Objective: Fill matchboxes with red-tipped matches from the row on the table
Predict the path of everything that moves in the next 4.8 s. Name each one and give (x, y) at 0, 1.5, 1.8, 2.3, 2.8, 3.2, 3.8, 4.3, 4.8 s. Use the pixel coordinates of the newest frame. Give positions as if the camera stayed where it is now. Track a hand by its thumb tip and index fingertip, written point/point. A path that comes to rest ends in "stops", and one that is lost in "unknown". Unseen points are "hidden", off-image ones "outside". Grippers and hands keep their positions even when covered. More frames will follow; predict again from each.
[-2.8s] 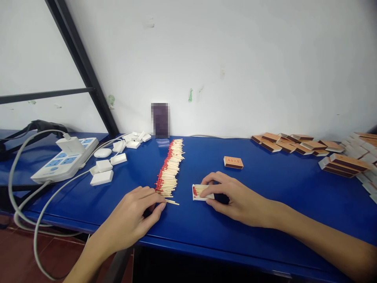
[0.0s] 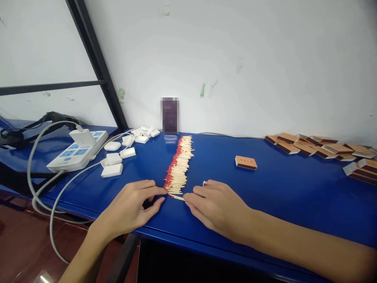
small bunch of red-tipped matches: (177, 197) (178, 201) (179, 201) (176, 205) (179, 204) (177, 203) (178, 205) (185, 205) (197, 206)
left hand: (163, 197)/(170, 193) (172, 206)/(173, 205) (174, 199)/(172, 206) (168, 195)/(166, 198) (171, 198)/(171, 203) (167, 203)/(172, 203) (169, 205)/(170, 204) (164, 195)/(167, 193) (167, 198)/(170, 196)
right hand: (190, 201)/(192, 207) (187, 201)/(183, 200) (186, 203)/(186, 204) (187, 205)/(189, 208) (187, 203)/(187, 204) (186, 204)/(190, 206) (185, 205)/(190, 208) (192, 205)/(197, 209) (205, 206)/(209, 211)

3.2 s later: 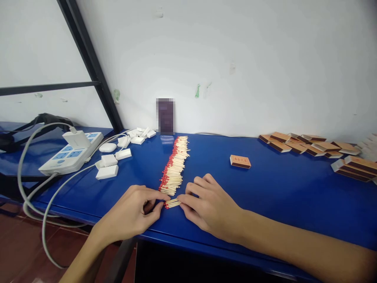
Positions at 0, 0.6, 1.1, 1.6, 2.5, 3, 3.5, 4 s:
small bunch of red-tipped matches: (173, 204) (173, 205) (180, 205) (192, 206) (193, 203) (193, 203) (195, 205) (204, 212)
small bunch of red-tipped matches: hidden hidden hidden (169, 197) (168, 197) (168, 196) (168, 196) (174, 204)
left hand: (162, 204)/(168, 203) (164, 205)/(166, 204) (160, 195)/(163, 193) (162, 198)/(165, 197) (163, 198)/(169, 190) (163, 198)/(168, 194) (163, 198)/(167, 194) (169, 205)/(172, 205)
right hand: (182, 204)/(185, 206) (181, 205)/(186, 207) (187, 205)/(192, 208) (201, 205)/(204, 210) (201, 204)/(205, 209) (201, 204)/(205, 208) (203, 205)/(206, 212) (214, 211)/(213, 217)

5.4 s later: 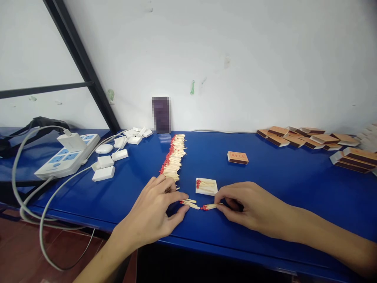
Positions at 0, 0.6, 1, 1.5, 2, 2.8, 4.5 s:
small bunch of red-tipped matches: (210, 207) (207, 182) (206, 184) hidden hidden hidden hidden
small bunch of red-tipped matches: (190, 204) (193, 206) (194, 206) (194, 204) (196, 204) (214, 183) hidden
single red-tipped match: hidden (202, 198) (201, 214) stops
single red-tipped match: hidden (218, 199) (259, 241) (259, 241) (259, 241) (194, 267) (224, 270)
left hand: (186, 205)/(190, 200) (189, 204)/(187, 209) (189, 202)/(186, 208) (187, 200)/(184, 209) (189, 203)/(185, 206) (206, 179)/(202, 183) (196, 171)/(197, 177)
right hand: (222, 206)/(219, 212) (216, 185)/(217, 190) (212, 187)/(211, 191) unknown

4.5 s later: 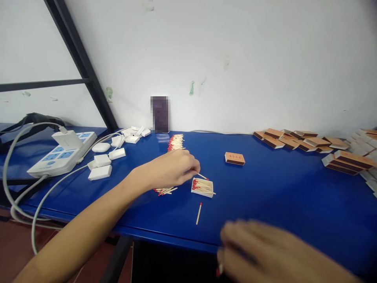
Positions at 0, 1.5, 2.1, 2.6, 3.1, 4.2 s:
single red-tipped match: (199, 213) (199, 213) (199, 213) (199, 215) (208, 203) (206, 184)
single red-tipped match: (220, 270) (224, 162) (210, 175) hidden hidden hidden
left hand: (194, 172)/(194, 178) (200, 194)/(213, 192) (195, 183)/(204, 180) (196, 193)/(204, 183) (204, 189)/(208, 175) (206, 193)/(204, 180)
right hand: (229, 241)/(218, 243) (224, 163)/(223, 167) (213, 176)/(208, 175) (209, 211)/(198, 210) (217, 209)/(208, 214) (212, 191)/(206, 188)

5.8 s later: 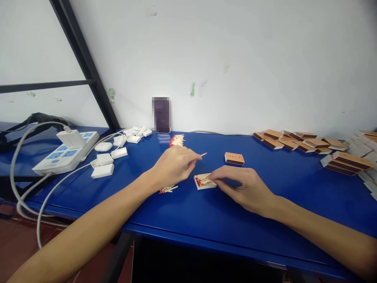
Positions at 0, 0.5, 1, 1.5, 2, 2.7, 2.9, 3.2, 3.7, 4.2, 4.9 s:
left hand: (195, 159)/(201, 161) (197, 158)/(202, 161) (192, 164)/(202, 167) (206, 179)/(211, 180) (208, 189)/(206, 179) (205, 184)/(205, 173) (189, 161)/(189, 161) (160, 183)/(162, 182) (164, 191)/(164, 189) (164, 190)/(163, 191) (162, 195)/(163, 198)
right hand: (217, 178)/(209, 180) (224, 168)/(220, 171) (213, 185)/(205, 171) (211, 185)/(209, 171) (211, 186)/(208, 180) (214, 186)/(210, 181) (215, 187)/(210, 180) (215, 191)/(208, 181) (213, 191)/(204, 183) (215, 192)/(214, 189) (215, 196)/(206, 187)

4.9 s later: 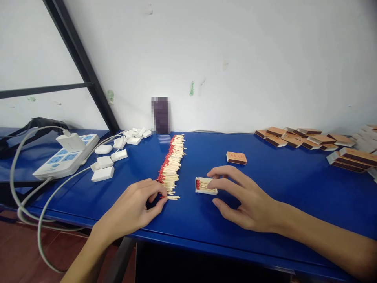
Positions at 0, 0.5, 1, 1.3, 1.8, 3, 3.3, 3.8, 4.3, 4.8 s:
small bunch of red-tipped matches: (173, 197) (167, 202) (169, 198) (180, 204) (179, 204) (182, 204) (182, 203) stops
left hand: (163, 198)/(164, 201) (157, 202)/(161, 202) (160, 194)/(163, 194) (163, 200)/(169, 201) (162, 204)/(179, 194) (164, 206)/(183, 202) (162, 207)/(182, 200) (165, 212)/(182, 201) (166, 215)/(179, 198) (163, 197)/(168, 189)
right hand: (217, 198)/(208, 189) (174, 213)/(177, 209) (178, 213)/(175, 206) (191, 220)/(183, 212) (196, 220)/(181, 211) (196, 225)/(184, 210) (195, 222)/(184, 207) (199, 220)/(188, 209) (198, 217)/(188, 210) (197, 217)/(186, 210)

